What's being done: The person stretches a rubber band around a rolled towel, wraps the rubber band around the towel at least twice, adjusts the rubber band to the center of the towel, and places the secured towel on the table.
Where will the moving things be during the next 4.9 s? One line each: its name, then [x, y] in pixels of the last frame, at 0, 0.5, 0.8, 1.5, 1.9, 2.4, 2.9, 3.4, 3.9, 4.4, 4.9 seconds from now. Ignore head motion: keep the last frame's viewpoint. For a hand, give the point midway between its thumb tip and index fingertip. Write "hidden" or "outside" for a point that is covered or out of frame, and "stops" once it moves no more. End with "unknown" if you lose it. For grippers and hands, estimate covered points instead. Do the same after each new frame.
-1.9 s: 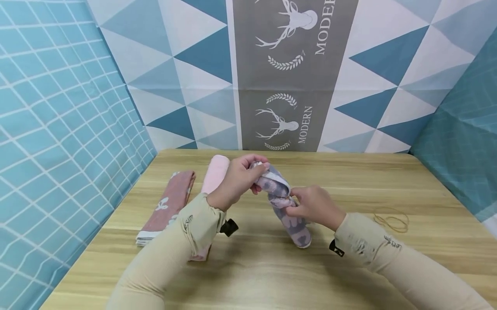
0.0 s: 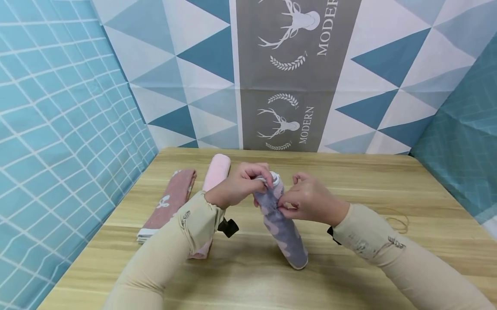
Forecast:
purple patterned rolled towel: [280, 221] [276, 221] [270, 216] [278, 199] [279, 205] [281, 221] [282, 226] [278, 224] [275, 221] [279, 195] [277, 170]
tan rubber band: [271, 209] [272, 211] [272, 223] [279, 200] [278, 201] [275, 206] [273, 215] [272, 217] [271, 216] [278, 194] [279, 171]
left hand: [263, 188] [258, 177] [245, 176] [263, 166] [262, 176] [255, 172] [265, 185] [264, 185] [261, 177] [245, 160] [235, 148]
right hand: [276, 208] [280, 219] [281, 232] [281, 206] [281, 205] [280, 201] [275, 213] [274, 219] [275, 219] [283, 195] [301, 184]

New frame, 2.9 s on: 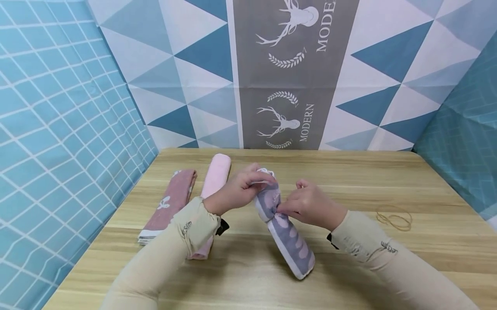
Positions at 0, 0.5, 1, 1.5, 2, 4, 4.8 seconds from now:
purple patterned rolled towel: [282, 226] [281, 225] [284, 219] [289, 190] [281, 169] [283, 174] [283, 174]
light pink rolled towel: [212, 188] [212, 188] [212, 188] [212, 188] [212, 188] [212, 188] [214, 200]
tan rubber band: [273, 215] [272, 217] [271, 216] [277, 194] [279, 170] [275, 178] [275, 178]
left hand: [264, 185] [263, 185] [260, 177] [243, 160] [234, 148] [210, 147] [213, 173]
right hand: [274, 212] [273, 219] [275, 219] [283, 194] [301, 183] [322, 176] [386, 201]

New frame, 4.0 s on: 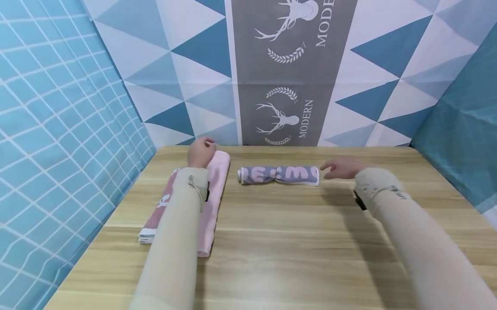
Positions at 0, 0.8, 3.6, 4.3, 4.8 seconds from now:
light pink rolled towel: [212, 202] [214, 201] [256, 200] [260, 216] [254, 220]
tan rubber band: [396, 211] [396, 211] hidden hidden [366, 186]
left hand: [209, 144] [212, 170] [270, 175] [279, 200] [273, 202]
right hand: [322, 173] [386, 196] unknown

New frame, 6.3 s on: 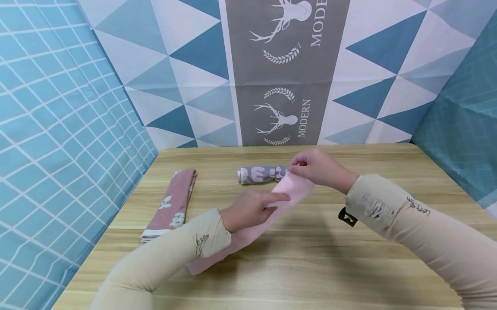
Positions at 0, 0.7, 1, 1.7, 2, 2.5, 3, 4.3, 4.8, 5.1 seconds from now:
light pink rolled towel: [252, 226] [247, 217] [248, 221] [260, 225] [261, 226] [268, 229] [257, 215] [245, 215] [238, 208] [239, 207]
tan rubber band: [288, 171] [282, 161] [280, 165] [293, 196] [294, 199] [302, 209] [282, 185] [281, 170] [274, 177] [274, 178]
left hand: [278, 204] [267, 186] [274, 191] [282, 214] [283, 219] [287, 224] [276, 199] [262, 179] [254, 172] [253, 168]
right hand: [287, 170] [287, 174] [279, 180] [297, 183] [304, 189] [308, 182] [289, 160] [289, 174] [284, 193] [287, 195]

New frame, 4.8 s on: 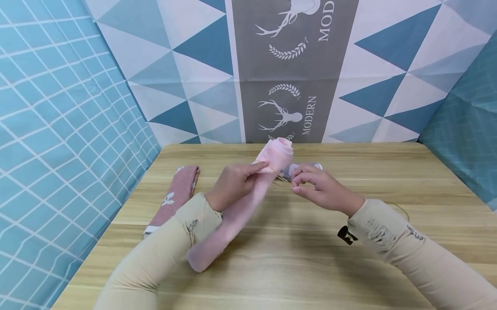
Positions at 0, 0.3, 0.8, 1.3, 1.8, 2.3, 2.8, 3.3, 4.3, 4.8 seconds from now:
light pink rolled towel: [242, 207] [243, 205] [239, 204] [235, 203] [237, 203] [240, 205] [240, 211] [246, 215] [258, 222] [260, 213]
tan rubber band: [280, 176] [279, 177] [282, 171] [288, 177] [290, 175] [291, 169] [286, 177] [298, 181] [299, 196] [281, 180]
left hand: [259, 170] [258, 166] [249, 164] [244, 162] [247, 162] [251, 167] [256, 174] [266, 179] [276, 210] [264, 179]
right hand: [290, 192] [293, 193] [299, 180] [310, 193] [321, 189] [323, 169] [306, 184] [292, 181] [307, 192] [295, 189]

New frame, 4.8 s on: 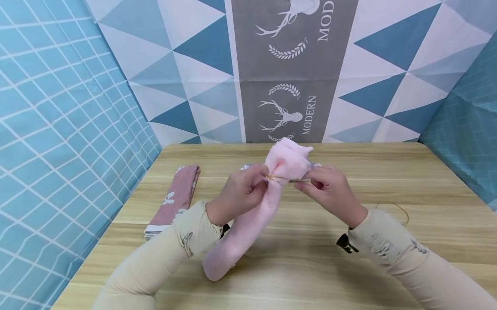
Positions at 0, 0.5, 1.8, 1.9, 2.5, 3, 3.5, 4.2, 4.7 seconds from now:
light pink rolled towel: [259, 212] [260, 216] [244, 205] [244, 206] [245, 207] [244, 209] [246, 209] [256, 215] [251, 211]
tan rubber band: [280, 179] [283, 180] [278, 171] [278, 172] [277, 172] [279, 177] [277, 178] [291, 185] [288, 177]
left hand: [263, 179] [269, 178] [255, 163] [257, 164] [261, 166] [257, 169] [259, 169] [267, 185] [262, 177]
right hand: [294, 188] [288, 184] [310, 182] [308, 179] [301, 184] [296, 201] [289, 210] [319, 175] [332, 178]

